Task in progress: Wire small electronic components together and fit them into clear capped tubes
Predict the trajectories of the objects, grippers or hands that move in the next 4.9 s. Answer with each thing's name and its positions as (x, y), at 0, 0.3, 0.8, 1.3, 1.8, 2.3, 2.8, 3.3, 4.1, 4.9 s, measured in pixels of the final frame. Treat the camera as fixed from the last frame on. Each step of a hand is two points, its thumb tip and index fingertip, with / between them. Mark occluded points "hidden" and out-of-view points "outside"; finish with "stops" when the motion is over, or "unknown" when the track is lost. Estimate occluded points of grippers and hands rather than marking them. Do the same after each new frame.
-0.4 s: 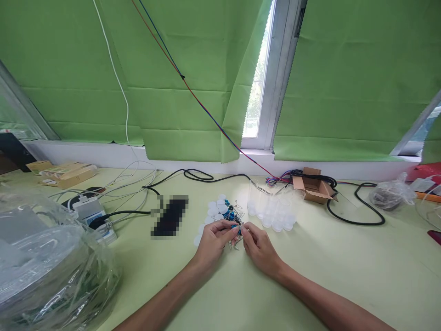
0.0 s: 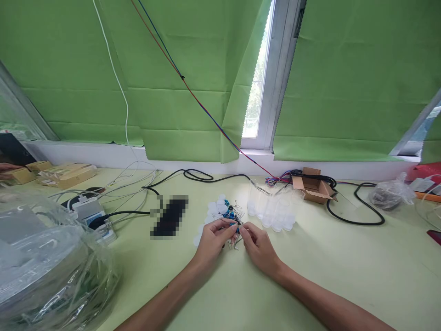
blue component with metal shaft: (234, 225) (229, 220) (232, 241) (230, 239) (229, 238) (228, 238) (230, 239) (229, 240) (231, 240) (231, 237)
left hand: (238, 225)/(237, 224) (234, 222)/(232, 218) (239, 244)/(234, 248) (236, 242)/(234, 244) (234, 238)/(233, 244) (235, 236)/(229, 244) (236, 238)/(231, 245) (237, 240)/(234, 243) (232, 246)/(234, 237) (236, 239)/(231, 239)
right hand: (241, 228)/(240, 240) (248, 222)/(245, 232) (246, 232)/(239, 230) (243, 239)/(237, 240) (237, 248)/(236, 244) (238, 242)/(240, 247) (248, 237)/(243, 245) (246, 226)/(241, 222) (242, 225)/(242, 227) (244, 227)/(244, 233)

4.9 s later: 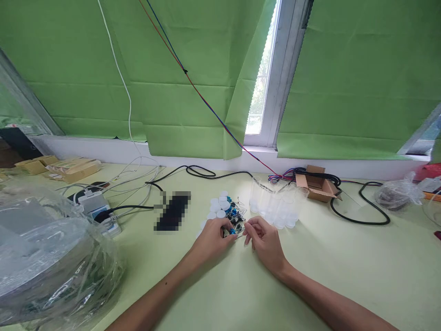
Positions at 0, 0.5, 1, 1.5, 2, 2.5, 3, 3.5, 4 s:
blue component with metal shaft: (233, 233) (233, 231) (233, 231) (233, 228) (232, 222) (227, 214) (231, 217) (241, 226) (255, 221)
left hand: (238, 235)/(233, 235) (240, 234)/(233, 235) (241, 234)/(234, 236) (240, 230)/(232, 231) (239, 225)/(235, 226) (231, 215)/(231, 214) (236, 219)/(235, 217) (244, 229)/(246, 225) (243, 211)/(244, 213)
right hand: (246, 223)/(247, 230) (246, 224)/(246, 229) (246, 225)/(245, 231) (244, 228)/(244, 232) (247, 225)/(246, 229) (242, 231)/(243, 238) (242, 232)/(242, 238) (249, 210)/(249, 218) (255, 206)/(258, 216)

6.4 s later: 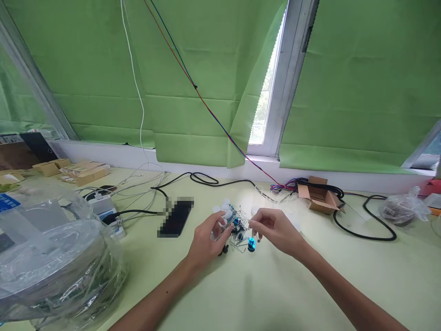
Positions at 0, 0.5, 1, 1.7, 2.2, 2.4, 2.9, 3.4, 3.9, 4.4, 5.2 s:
blue component with metal shaft: (252, 244) (257, 226) (255, 220) (243, 229) (240, 232) (240, 233) (240, 235) (238, 235) (234, 237) (231, 239) (236, 250)
clear plastic tube: (222, 223) (230, 231) (235, 237) (234, 238) (234, 239) (234, 240) (234, 240) (234, 239) (235, 237) (235, 236) (239, 250)
left hand: (230, 228)/(227, 217) (234, 235)/(233, 223) (239, 242)/(238, 232) (239, 241)/(237, 230) (240, 241)/(237, 229) (240, 241)/(239, 230) (241, 243)/(239, 231) (241, 243)/(239, 231) (239, 243)/(238, 230) (239, 242)/(238, 230) (244, 256)/(247, 242)
right hand: (248, 223)/(253, 230) (269, 199)/(272, 205) (275, 195)/(280, 202) (261, 205)/(266, 208) (257, 210)/(263, 213) (256, 210)/(261, 214) (255, 212)/(259, 215) (256, 211)/(258, 213) (252, 216)/(255, 222) (249, 220)/(251, 225) (253, 248)/(253, 249)

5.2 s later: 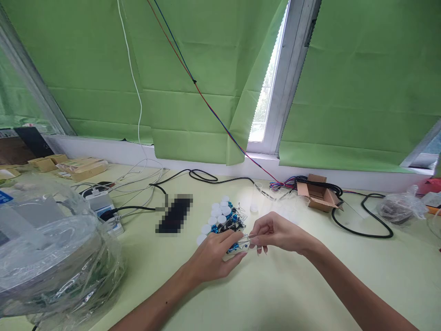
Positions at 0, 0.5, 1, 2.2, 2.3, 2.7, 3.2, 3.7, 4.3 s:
blue component with metal shaft: (234, 247) (232, 249) (217, 232) (215, 232) (215, 229) (215, 227) (222, 235) (225, 242) (227, 242)
clear plastic tube: (237, 247) (237, 248) (225, 225) (222, 224) (222, 221) (222, 219) (229, 228) (232, 236) (233, 234)
thin metal pin: hidden hidden hidden hidden hidden (250, 210) (247, 218) (246, 225) (241, 228)
left hand: (242, 253)/(245, 239) (243, 254)/(245, 241) (231, 227)/(228, 219) (230, 224)/(227, 217) (228, 222)/(224, 215) (228, 221)/(224, 215) (234, 232)/(233, 223) (238, 241)/(238, 227) (241, 240)/(238, 229)
right hand: (251, 245)/(252, 246) (250, 245)/(254, 247) (247, 218)/(244, 226) (248, 244)/(241, 251) (249, 243)/(242, 250) (258, 214)/(258, 220) (254, 219)/(259, 228) (254, 216)/(257, 225) (251, 215)/(249, 220)

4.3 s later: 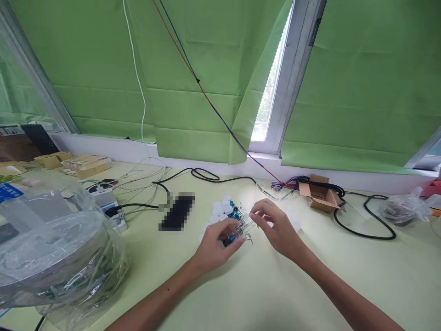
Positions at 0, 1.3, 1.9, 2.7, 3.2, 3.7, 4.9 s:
blue component with metal shaft: (229, 240) (246, 238) (245, 240) (252, 236) (256, 234) (254, 238) (251, 244)
clear plastic tube: (236, 233) (246, 238) (245, 237) (253, 232) (246, 229) (244, 233) (242, 238)
white round cap: hidden (212, 247) (211, 244) (226, 216) (228, 220) (227, 224) (228, 229)
left hand: (243, 238)/(241, 227) (212, 262)/(211, 244) (211, 249)/(209, 248) (229, 213)/(230, 211) (229, 213)/(234, 220) (236, 224)/(236, 223) (235, 227)/(237, 233)
right hand: (254, 213)/(252, 219) (244, 222)/(247, 220) (242, 227)/(243, 223) (247, 218)/(243, 219) (240, 232)/(238, 231) (238, 237)/(235, 235) (238, 242)/(239, 243)

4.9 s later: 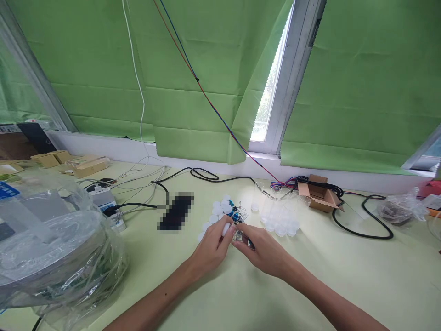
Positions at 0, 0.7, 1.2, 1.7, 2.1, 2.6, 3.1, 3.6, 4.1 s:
blue component with metal shaft: (250, 244) (250, 244) (248, 247) (247, 248) (249, 249) (253, 248) (250, 234) (246, 210) (243, 196)
clear plastic tube: (241, 237) (241, 238) (240, 243) (239, 243) (241, 246) (251, 246) (250, 230) (243, 193) (243, 197)
white round cap: (227, 229) (228, 230) (223, 234) (223, 235) (227, 239) (242, 217) (252, 211) (242, 177) (246, 180)
left hand: (234, 226)/(236, 233) (233, 227)/(235, 234) (234, 225)/(231, 237) (230, 226)/(227, 238) (237, 229)/(234, 241) (227, 221)/(233, 221) (252, 269)/(244, 282) stops
right hand: (237, 242)/(238, 243) (236, 242)/(239, 245) (232, 255)/(234, 248) (233, 256)/(233, 250) (232, 256)/(240, 252) (242, 235)/(241, 209) (246, 224)/(246, 212) (239, 185)/(240, 176) (243, 188)/(245, 182)

